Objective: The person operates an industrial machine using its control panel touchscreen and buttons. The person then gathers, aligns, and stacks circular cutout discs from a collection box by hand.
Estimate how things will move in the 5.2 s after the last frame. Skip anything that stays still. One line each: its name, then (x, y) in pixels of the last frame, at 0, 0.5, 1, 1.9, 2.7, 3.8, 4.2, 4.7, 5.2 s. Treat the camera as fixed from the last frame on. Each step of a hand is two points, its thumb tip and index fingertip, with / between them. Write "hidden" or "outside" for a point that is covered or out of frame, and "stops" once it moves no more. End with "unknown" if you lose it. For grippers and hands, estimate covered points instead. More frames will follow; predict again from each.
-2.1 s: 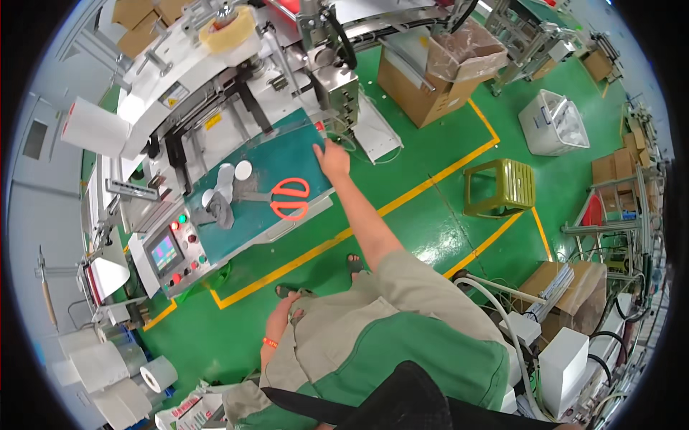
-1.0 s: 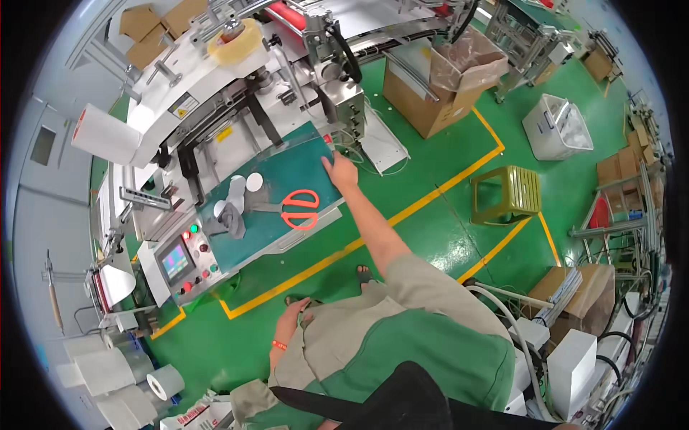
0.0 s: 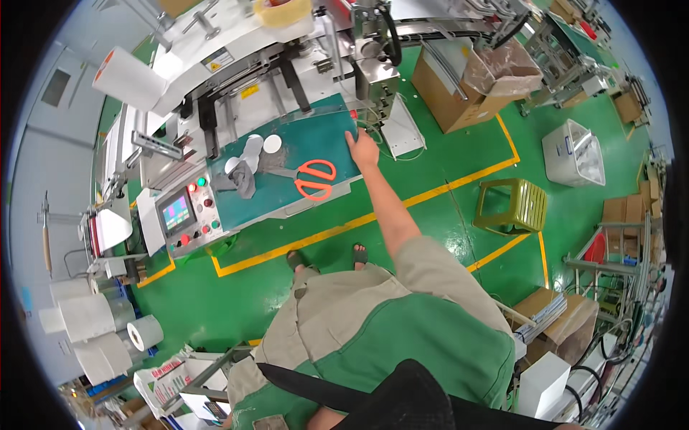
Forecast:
left hand: (261, 345)/(259, 340) (253, 336)/(251, 332) (336, 210)/(337, 199) unknown
right hand: (347, 134)/(359, 132) (353, 142)/(364, 131) (433, 219)/(436, 215) (475, 169)/(472, 171) (478, 147)/(476, 147) (505, 65)/(500, 66) (488, 49)/(481, 50) (460, 49)/(450, 54) (457, 43)/(448, 47)

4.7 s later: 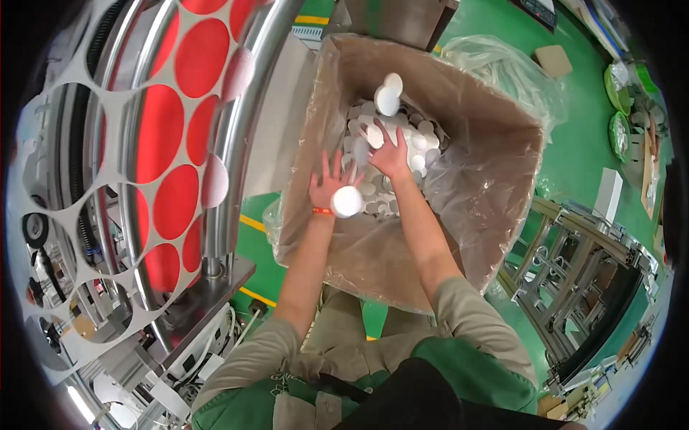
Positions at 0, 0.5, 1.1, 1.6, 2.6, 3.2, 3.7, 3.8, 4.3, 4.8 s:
stack of white round discs: hidden (352, 138) (363, 139) (363, 147) (373, 166) (422, 204) (482, 223) (483, 211) (485, 273) (496, 375)
left hand: (311, 170)/(323, 151) (316, 164)/(332, 143) (328, 150)/(341, 131) (334, 160)/(349, 146) (350, 158)/(364, 151) (395, 194)/(411, 186) (411, 212)/(439, 206) (409, 209)/(439, 204) (397, 248)/(426, 229) (419, 400)/(463, 328)
right hand: (399, 126)/(374, 121) (393, 116)/(366, 110) (395, 108)/(368, 103) (382, 117)/(364, 111) (395, 134)/(379, 129) (432, 204)/(440, 180) (506, 230)/(515, 206) (505, 221)/(508, 196) (499, 283)/(520, 235) (489, 384)/(512, 365)

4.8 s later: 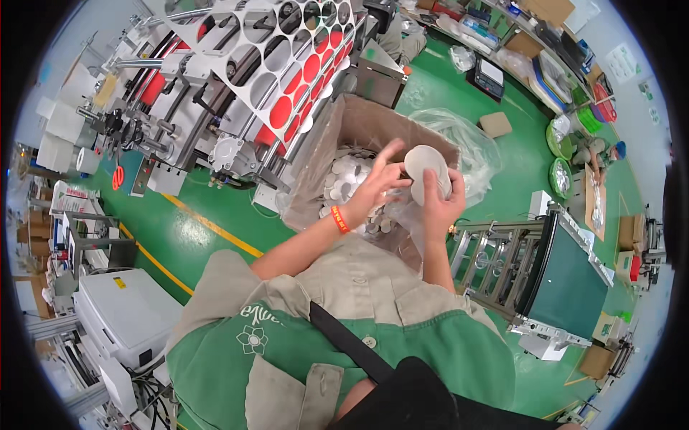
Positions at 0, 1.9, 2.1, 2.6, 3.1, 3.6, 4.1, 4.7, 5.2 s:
stack of white round discs: (426, 172) (387, 213) (395, 224) (391, 213) (395, 218) (396, 201) (407, 216) (399, 229) (398, 227)
left hand: (398, 175)/(407, 160) (401, 220)/(384, 162) (400, 222)/(386, 168) (404, 231)/(394, 155) (401, 237)/(408, 160) (413, 226)/(357, 123) (416, 234)/(319, 211) (413, 257)/(403, 177) (394, 245)/(423, 225)
right hand: (424, 172)/(432, 170) (384, 235)/(384, 194) (386, 236)/(387, 200) (383, 239)/(390, 199) (383, 244)/(390, 198) (390, 247)/(436, 170) (392, 254)/(442, 174) (421, 294)/(450, 175) (395, 250)/(413, 175)

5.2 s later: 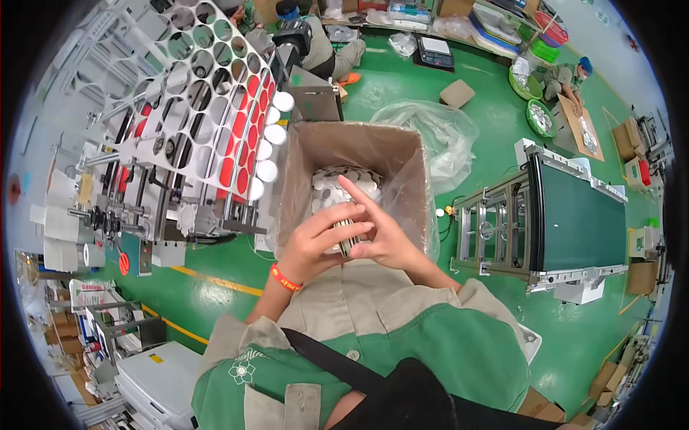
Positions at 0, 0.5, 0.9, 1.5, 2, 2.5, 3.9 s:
stack of white round discs: (347, 234) (367, 221) (355, 233) (353, 241) (351, 248) (353, 247) (377, 226)
left hand: (355, 252)/(366, 224) (366, 253)/(350, 195) (360, 239)/(358, 203) (339, 222)/(353, 220) (351, 234)/(357, 228) (354, 237)/(354, 226) (393, 227)/(357, 209)
right hand: (347, 256)/(347, 181) (356, 240)/(365, 188) (351, 257)/(347, 210) (344, 256)/(343, 219) (347, 269)/(340, 225) (346, 262)/(338, 226) (384, 243)/(372, 207)

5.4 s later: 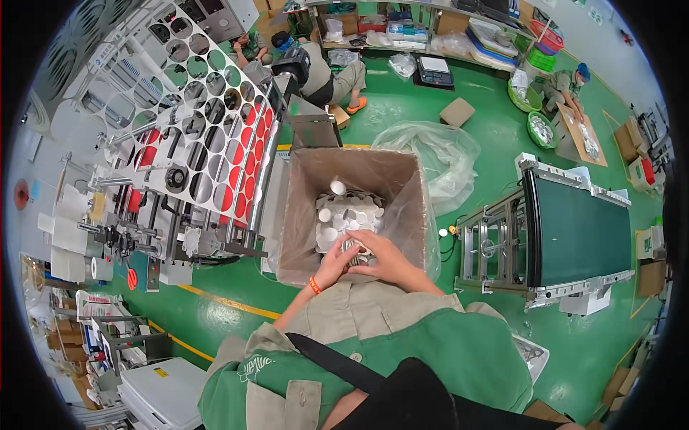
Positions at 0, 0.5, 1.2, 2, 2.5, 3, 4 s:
stack of white round discs: (353, 253) (352, 258) (349, 260) (347, 260) (346, 258) (361, 225) hidden
left hand: (353, 247)/(355, 236) (352, 254)/(354, 243) (337, 242)/(351, 239) (337, 241)/(353, 238) (341, 244)/(351, 238) (337, 240)/(330, 234) (271, 310)/(277, 300)
right hand: (353, 270)/(350, 233) (351, 266)/(343, 246) (351, 264)/(346, 247) (356, 254)/(348, 236) (351, 269)/(343, 234) (355, 248)/(364, 205) (327, 296)/(319, 279)

